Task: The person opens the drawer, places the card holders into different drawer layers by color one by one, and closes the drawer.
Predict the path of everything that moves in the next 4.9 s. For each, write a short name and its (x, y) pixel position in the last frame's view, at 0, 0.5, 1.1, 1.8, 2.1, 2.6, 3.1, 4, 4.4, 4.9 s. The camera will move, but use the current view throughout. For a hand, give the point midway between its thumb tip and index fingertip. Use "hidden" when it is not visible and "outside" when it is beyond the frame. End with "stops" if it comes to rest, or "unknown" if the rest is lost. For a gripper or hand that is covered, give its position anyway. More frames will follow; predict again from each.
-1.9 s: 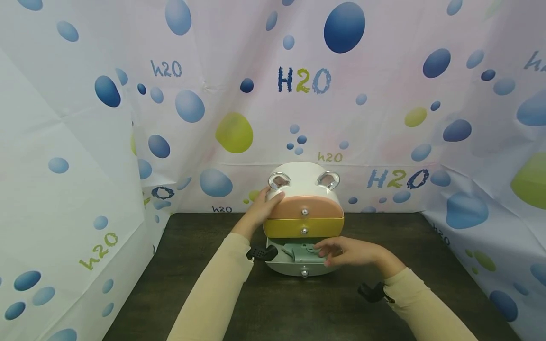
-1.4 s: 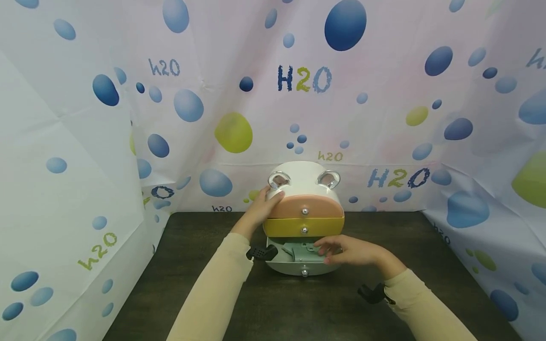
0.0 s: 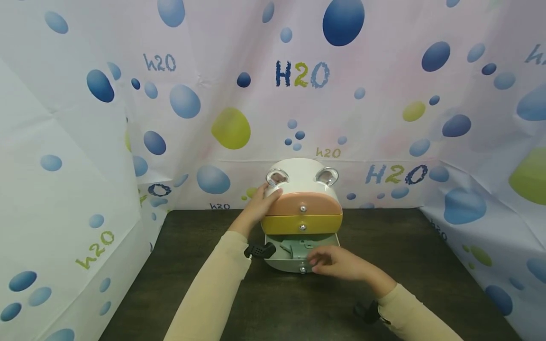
right hand: (310, 266) (306, 270) (303, 275) (302, 273) (302, 272) (302, 270) (302, 268) (302, 266) stops

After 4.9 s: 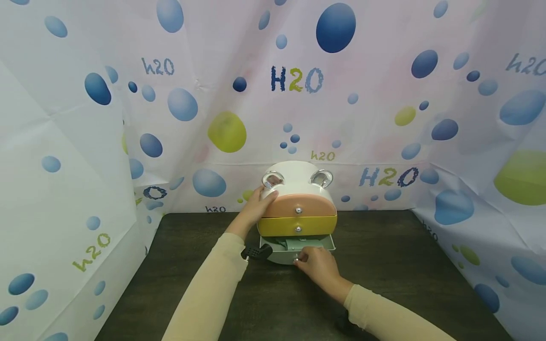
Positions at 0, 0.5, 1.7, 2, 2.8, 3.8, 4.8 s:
pale green drawer with pearl knob: (296, 252) (296, 252) (295, 248) (295, 247) (295, 244) stops
right hand: (296, 264) (295, 263) (294, 256) (295, 255) (294, 252) (293, 249) (293, 246)

